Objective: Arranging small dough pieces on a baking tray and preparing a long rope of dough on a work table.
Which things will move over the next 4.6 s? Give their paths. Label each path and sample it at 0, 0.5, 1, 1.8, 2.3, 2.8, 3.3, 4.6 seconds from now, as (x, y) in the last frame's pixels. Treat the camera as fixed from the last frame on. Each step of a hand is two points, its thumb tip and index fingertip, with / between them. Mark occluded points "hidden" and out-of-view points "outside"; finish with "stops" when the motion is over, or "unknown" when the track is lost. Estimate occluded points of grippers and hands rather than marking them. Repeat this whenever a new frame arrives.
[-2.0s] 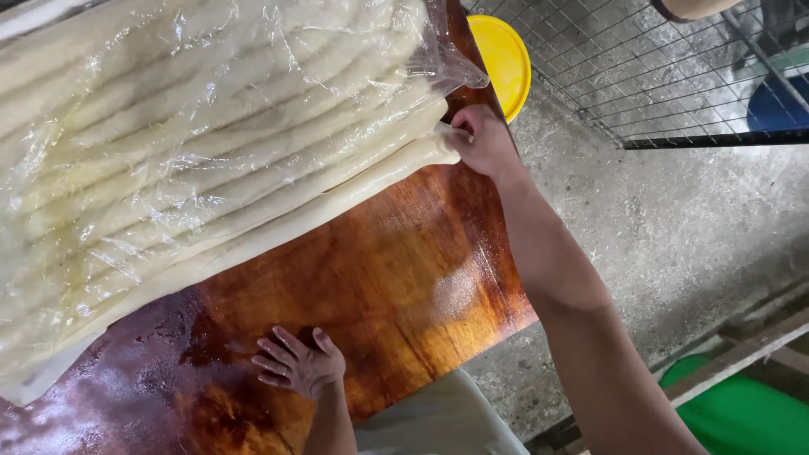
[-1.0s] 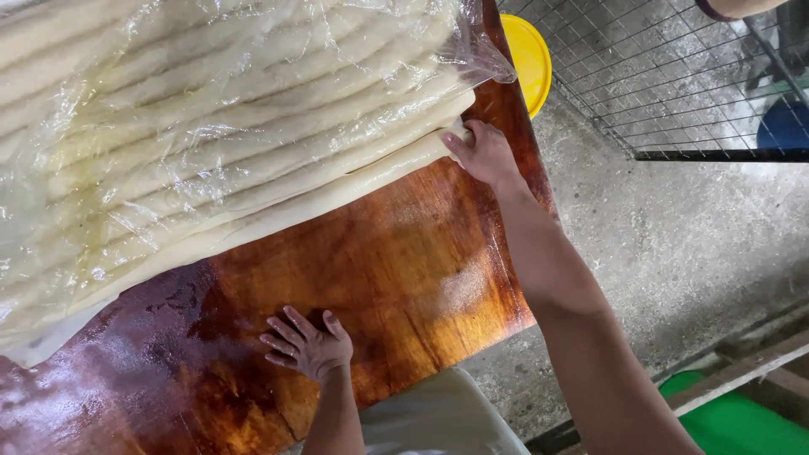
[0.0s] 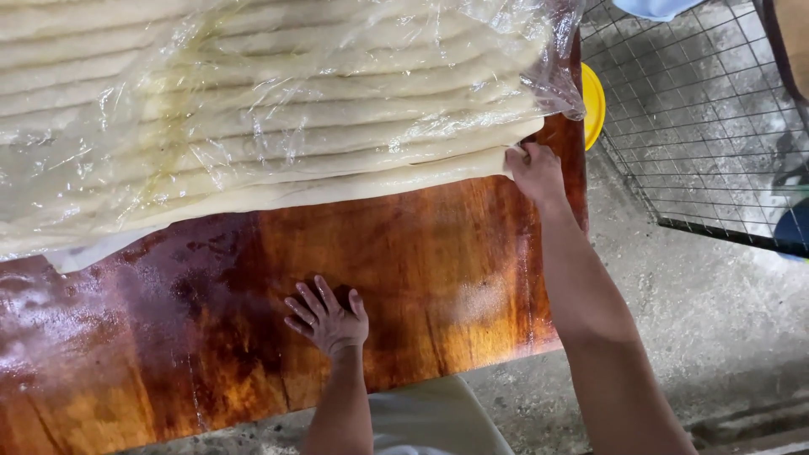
long rope of dough: (240, 200) (244, 199) (249, 199) (254, 198) (256, 199) (257, 201) (261, 200) (264, 197)
right hand: (504, 155)/(516, 154) (508, 158)/(530, 140) (507, 152)/(523, 152) (524, 149)/(521, 146) (523, 142)/(527, 140) (499, 165)/(522, 168) (486, 191)/(508, 178) (372, 305)/(387, 287)

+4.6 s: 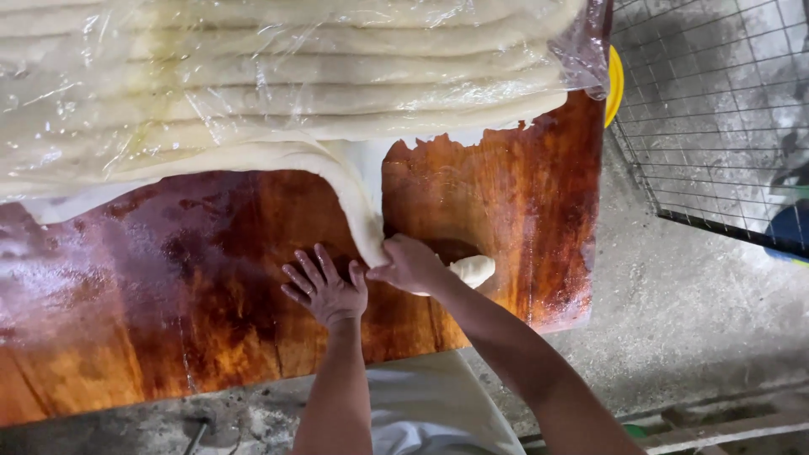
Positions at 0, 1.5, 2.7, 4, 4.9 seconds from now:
long rope of dough: (259, 155) (339, 168) (261, 201) (222, 230) (205, 260)
clear plastic cover sheet: (240, 61) (258, 52) (233, 59) (236, 39) (268, 22)
left hand: (356, 263)/(317, 246) (336, 140)/(336, 152) (261, 151)/(264, 80) outside (157, 157)/(107, 74)
right hand: (369, 276)/(385, 260) (329, 177)/(354, 155) (254, 190)/(273, 167) (209, 203)/(238, 182) (118, 236)/(124, 248)

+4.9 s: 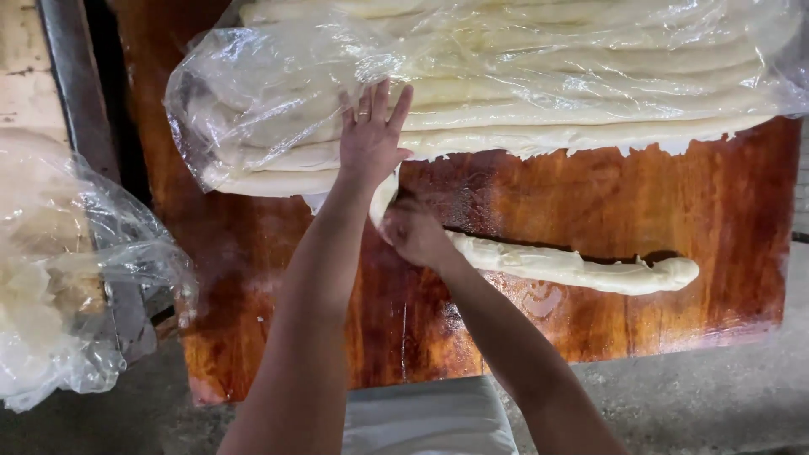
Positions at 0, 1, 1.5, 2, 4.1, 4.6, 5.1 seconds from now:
long rope of dough: (461, 248) (430, 246) (427, 247) (417, 244) (425, 248) stops
left hand: (412, 158)/(410, 86) (324, 181)/(320, 113) (290, 170)/(274, 113) (206, 175)/(156, 166) unknown
right hand: (388, 224)/(388, 235) (311, 207)/(317, 204) (262, 260)/(265, 257) (270, 238)/(268, 222) (426, 275)/(434, 246) (431, 265)/(439, 232) (449, 220)/(463, 187)

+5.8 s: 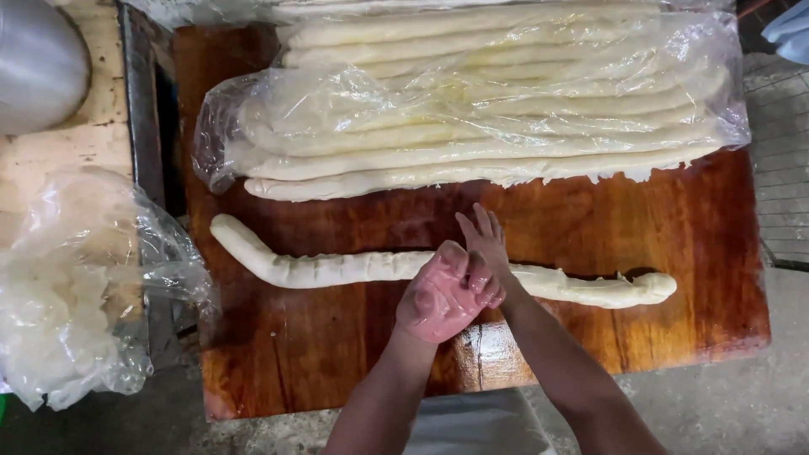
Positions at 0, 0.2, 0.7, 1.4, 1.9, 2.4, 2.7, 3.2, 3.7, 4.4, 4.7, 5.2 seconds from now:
long rope of dough: (423, 265) (423, 265) (423, 265) (423, 265) (419, 261) (433, 254) (440, 254) (493, 270) (529, 276) outside outside outside
clear plastic cover sheet: (468, 88) (468, 88) (468, 88) (451, 115) (455, 109) (455, 109) (455, 109) (455, 109) (455, 109) (455, 109) (455, 109) hidden
left hand: (423, 301)/(457, 274) (449, 294)/(474, 277) (374, 238)/(366, 240) (296, 215)/(303, 211) (253, 244)/(220, 248) (313, 262)/(306, 248) (318, 257)/(302, 242) (452, 231)/(442, 215) (443, 250)/(444, 210) outside outside outside
right hand: (452, 247)/(455, 214) (446, 242)/(461, 213) (460, 235)/(465, 218) (560, 181)/(552, 182) (509, 274)/(507, 270) (446, 281)/(449, 275) (502, 294)/(508, 285) (619, 265)/(625, 279) (639, 282)/(652, 269) outside outside outside

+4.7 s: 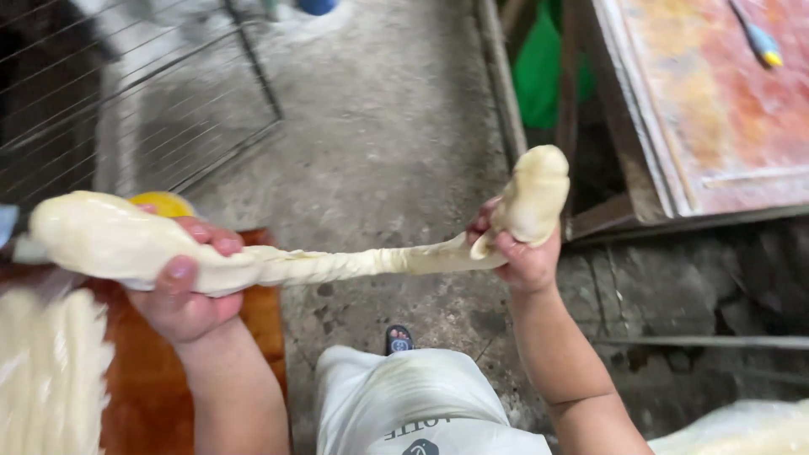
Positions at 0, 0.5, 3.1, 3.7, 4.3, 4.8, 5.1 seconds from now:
long rope of dough: (360, 263) (502, 12) outside outside outside outside outside
left hand: (190, 262)/(152, 214) outside unknown
right hand: (496, 240)/(504, 199) (639, 32)/(642, 35) (681, 7)/(677, 35) outside outside outside outside

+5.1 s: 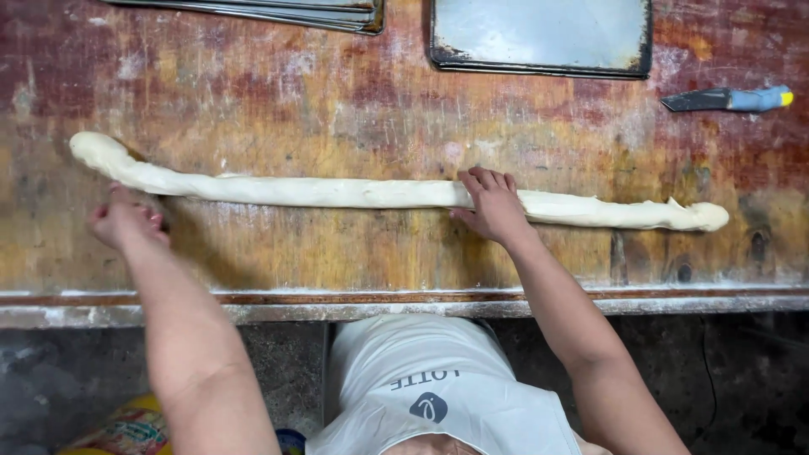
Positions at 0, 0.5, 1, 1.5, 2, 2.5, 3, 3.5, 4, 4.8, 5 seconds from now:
long rope of dough: (392, 193) (389, 188) (390, 191) (386, 198) (367, 208) (381, 210) (372, 187) (325, 207) (233, 206) (208, 211) (166, 208)
left hand: (119, 180)/(115, 198) (338, 198)/(346, 218) (318, 164)/(319, 161) (298, 174)/(290, 165) (195, 172)/(226, 158) (142, 187)/(131, 168) (17, 151)/(41, 130) outside outside outside outside
right hand: (452, 212)/(461, 172) (450, 207)/(453, 182) (423, 225)/(428, 176) (372, 212)/(374, 182) (391, 222)/(392, 201) (328, 215)/(326, 183) (343, 195)/(343, 176) (306, 206)/(303, 179) (248, 197)/(244, 176) (207, 208)/(208, 182) (185, 201)/(185, 177)

